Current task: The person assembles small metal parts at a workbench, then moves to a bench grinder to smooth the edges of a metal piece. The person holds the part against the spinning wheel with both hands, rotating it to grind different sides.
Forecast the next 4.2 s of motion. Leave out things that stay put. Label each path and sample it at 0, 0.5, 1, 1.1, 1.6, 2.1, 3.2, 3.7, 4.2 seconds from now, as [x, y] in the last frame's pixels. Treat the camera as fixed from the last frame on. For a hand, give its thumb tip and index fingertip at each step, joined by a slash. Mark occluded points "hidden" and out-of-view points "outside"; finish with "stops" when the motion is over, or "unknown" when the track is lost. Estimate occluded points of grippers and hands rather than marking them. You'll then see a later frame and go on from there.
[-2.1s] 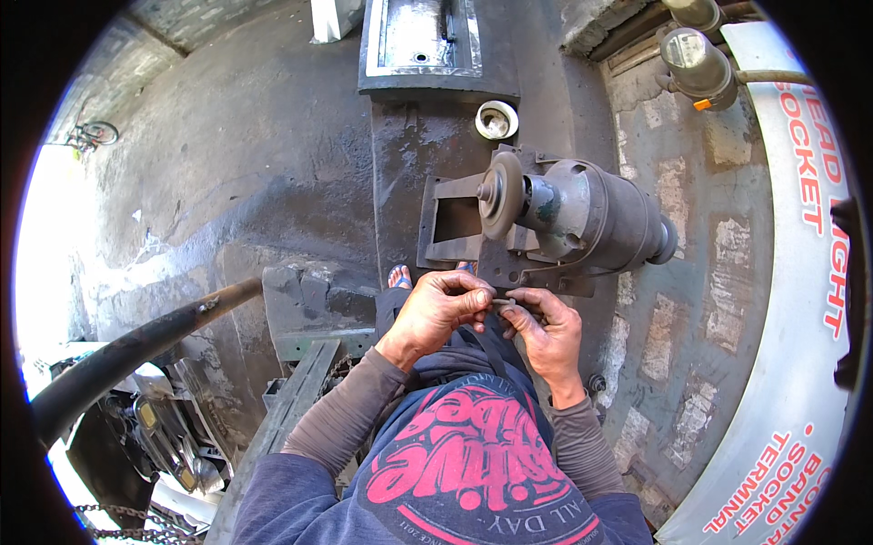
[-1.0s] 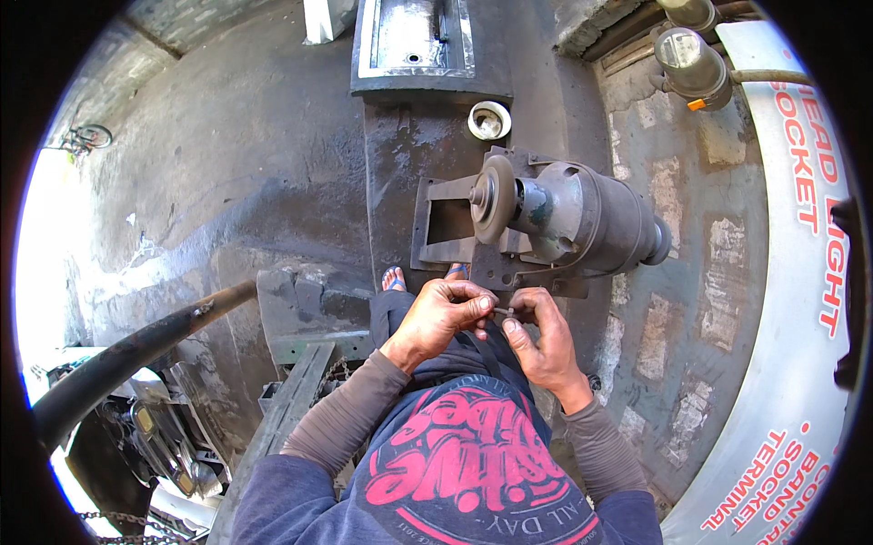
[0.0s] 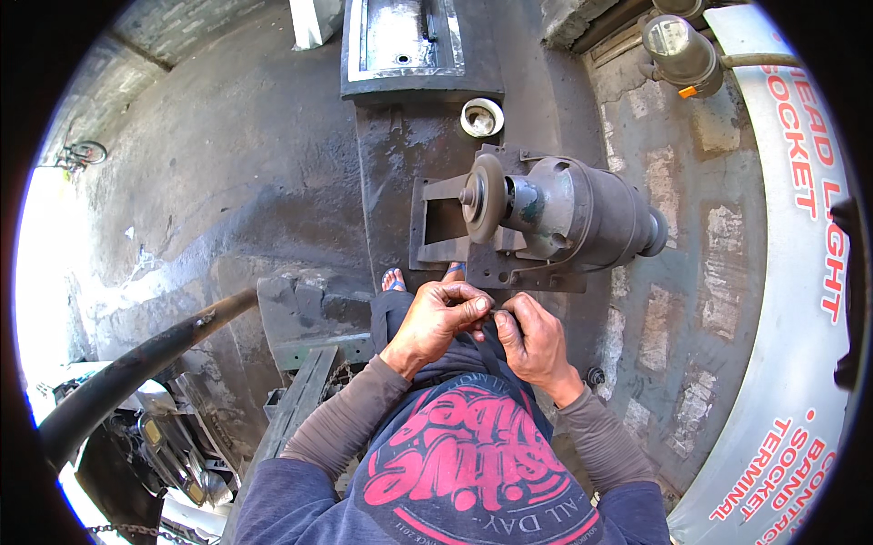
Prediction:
small dark metal bolt: [494, 312] [499, 307] [499, 310] [496, 310] [495, 307] [496, 309] [473, 277] [500, 310] [500, 315]
left hand: [483, 300]/[488, 303] [493, 301]/[493, 303] [490, 302]/[495, 300] [489, 300]/[495, 295] [487, 290]/[481, 323] [479, 285]/[491, 313] [457, 273]/[481, 286] [489, 302]/[479, 318] [489, 313]/[479, 320]
right hand: [499, 315]/[508, 316] [504, 310]/[510, 314] [496, 319]/[504, 304] [498, 319]/[503, 304] [501, 320]/[504, 308] [505, 319]/[507, 304] [480, 320]/[486, 304] [508, 324]/[512, 306] [505, 322]/[511, 312]

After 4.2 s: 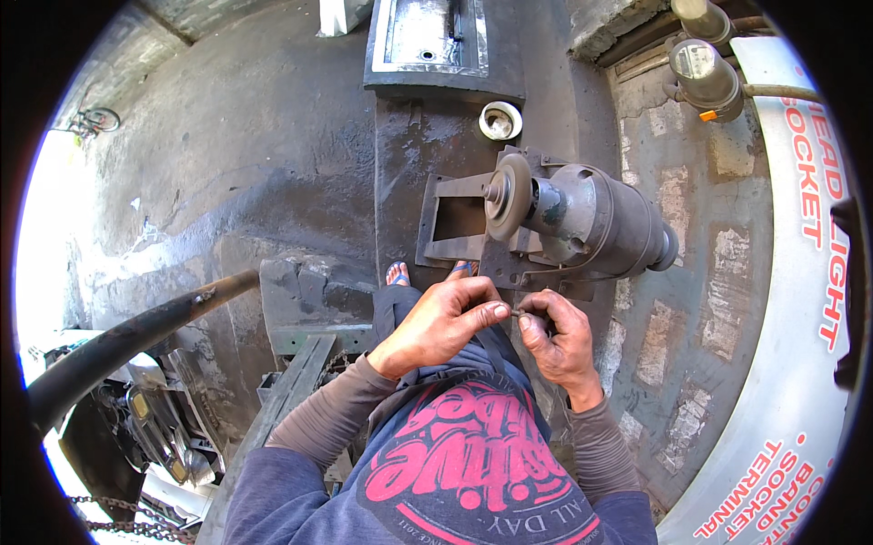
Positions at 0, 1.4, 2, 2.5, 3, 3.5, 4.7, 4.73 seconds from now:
small dark metal bolt: [516, 312] [516, 323] [512, 323] [511, 327] [510, 319] [511, 314] [489, 250] [489, 250]
left hand: [506, 310]/[494, 316] [505, 328]/[501, 324] [501, 326]/[497, 322] [503, 337]/[502, 329] [499, 306]/[490, 322] [500, 299]/[492, 318] [481, 252]/[488, 262] [481, 253]/[488, 263]
right hand: [520, 320]/[526, 310] [522, 316]/[521, 330] [525, 308]/[520, 337] [521, 310]/[515, 344] [509, 327]/[515, 316] [512, 322]/[519, 309] [498, 253]/[493, 251] [498, 254]/[493, 251]

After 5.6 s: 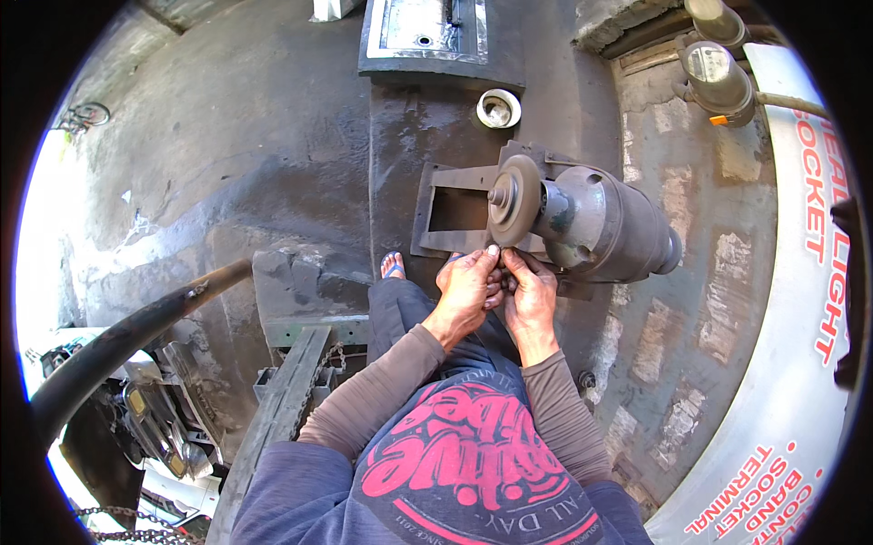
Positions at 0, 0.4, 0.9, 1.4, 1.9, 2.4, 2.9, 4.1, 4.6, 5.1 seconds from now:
small dark metal bolt: [498, 248] [497, 252] [495, 256] [493, 253] [495, 249] [495, 248] [494, 249] [497, 283] [494, 287] [477, 265]
small metal nut: hidden hidden hidden hidden hidden hidden hidden [506, 282] [504, 286] [507, 257]
left hand: [494, 247]/[496, 262] [494, 255]/[494, 268] [487, 255]/[486, 269] [486, 249]/[488, 264] [487, 246]/[489, 263] [488, 245]/[487, 261] [487, 248]/[484, 267] [491, 280]/[481, 294] [490, 265]/[482, 298] [471, 256]/[473, 282]
right hand: [509, 254]/[503, 247] [510, 257]/[503, 252] [507, 258]/[497, 252] [508, 252]/[500, 248] [510, 251]/[501, 248] [509, 251]/[500, 247] [508, 252]/[501, 249] [508, 289]/[505, 285] [502, 295]/[503, 285] [513, 266]/[507, 258]

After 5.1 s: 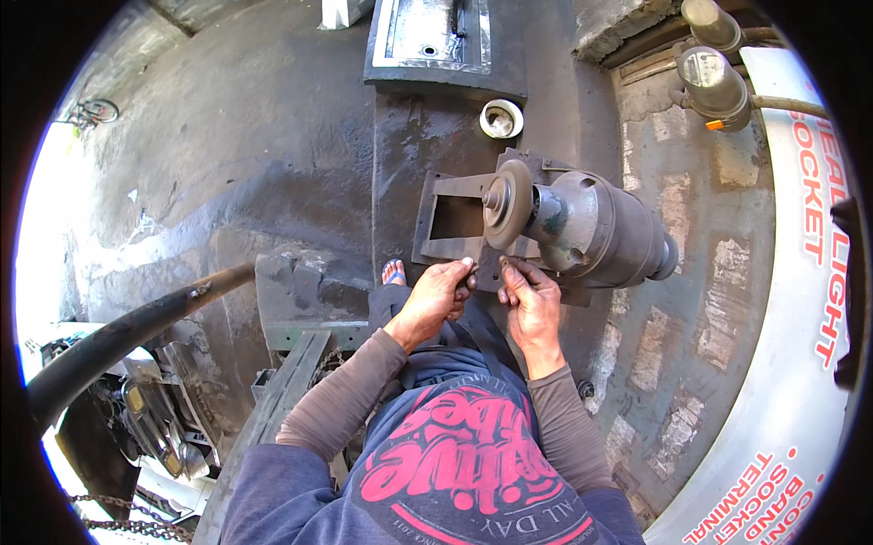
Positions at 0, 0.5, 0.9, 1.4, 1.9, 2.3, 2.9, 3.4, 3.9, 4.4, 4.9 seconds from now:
small dark metal bolt: [473, 267] hidden hidden hidden hidden hidden hidden hidden hidden [406, 310] [453, 305]
small metal nut: [503, 260] [493, 267] [496, 270] [500, 263] [500, 252] [493, 272] [499, 252] [522, 284] hidden hidden hidden
left hand: [468, 259]/[469, 284] [484, 265]/[486, 281] [489, 266]/[488, 278] [489, 255]/[487, 268] [489, 252]/[492, 260] [489, 264]/[492, 266] [488, 254]/[497, 258] [454, 274]/[469, 275] [414, 293]/[424, 296] [396, 299]/[419, 301] [436, 297]/[468, 287]
right hand: [509, 269]/[503, 261] [496, 276]/[496, 264] [497, 280]/[500, 271] [501, 271]/[503, 267] [506, 251]/[504, 249] [497, 278]/[497, 277] [504, 258]/[508, 254] [523, 293]/[525, 294] [554, 301]/[548, 302] [542, 286]/[547, 279] [526, 298]/[533, 292]

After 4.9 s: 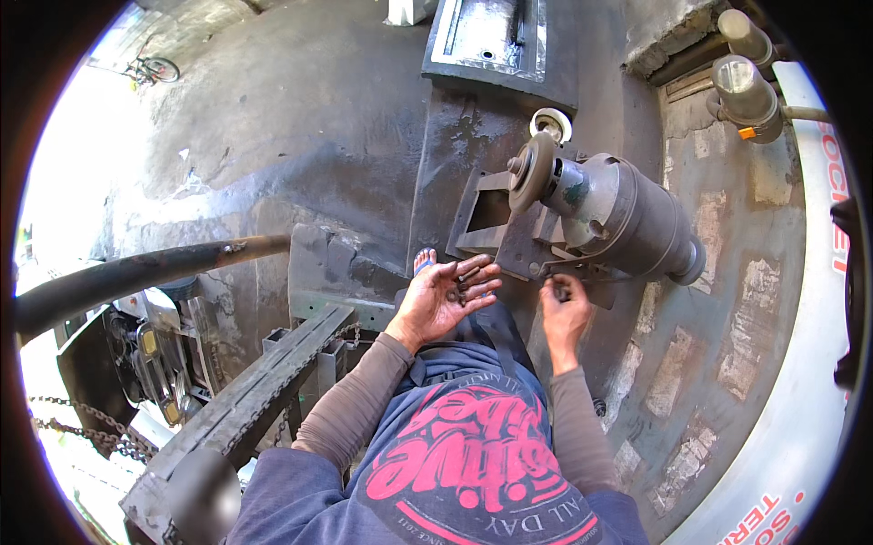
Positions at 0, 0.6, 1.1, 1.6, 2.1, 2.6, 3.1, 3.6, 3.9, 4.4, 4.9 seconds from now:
small dark metal bolt: [471, 274] [498, 275] [480, 272] [494, 266] hidden hidden hidden hidden hidden hidden hidden
small metal nut: hidden hidden hidden [491, 284] [500, 266] [516, 224] [516, 221] [515, 226] [516, 221] [518, 226] [519, 229]
left hand: [454, 263]/[488, 259] [483, 264]/[516, 260] [466, 267]/[498, 261] [479, 260]/[513, 253] [481, 260]/[494, 266] [506, 227]/[515, 233] [511, 221]/[520, 226] [507, 223]/[512, 230] [508, 220]/[517, 225] [507, 222]/[513, 230] [512, 225]/[515, 232]
right hand: [547, 285]/[555, 281] [505, 306]/[502, 289] [604, 298]/[608, 298] [501, 295]/[506, 282] [510, 270]/[509, 271] [522, 230]/[516, 230] [524, 222]/[518, 222] [524, 230]/[518, 227] [525, 226]/[523, 223] [528, 229]/[524, 227] [526, 234]/[522, 232]

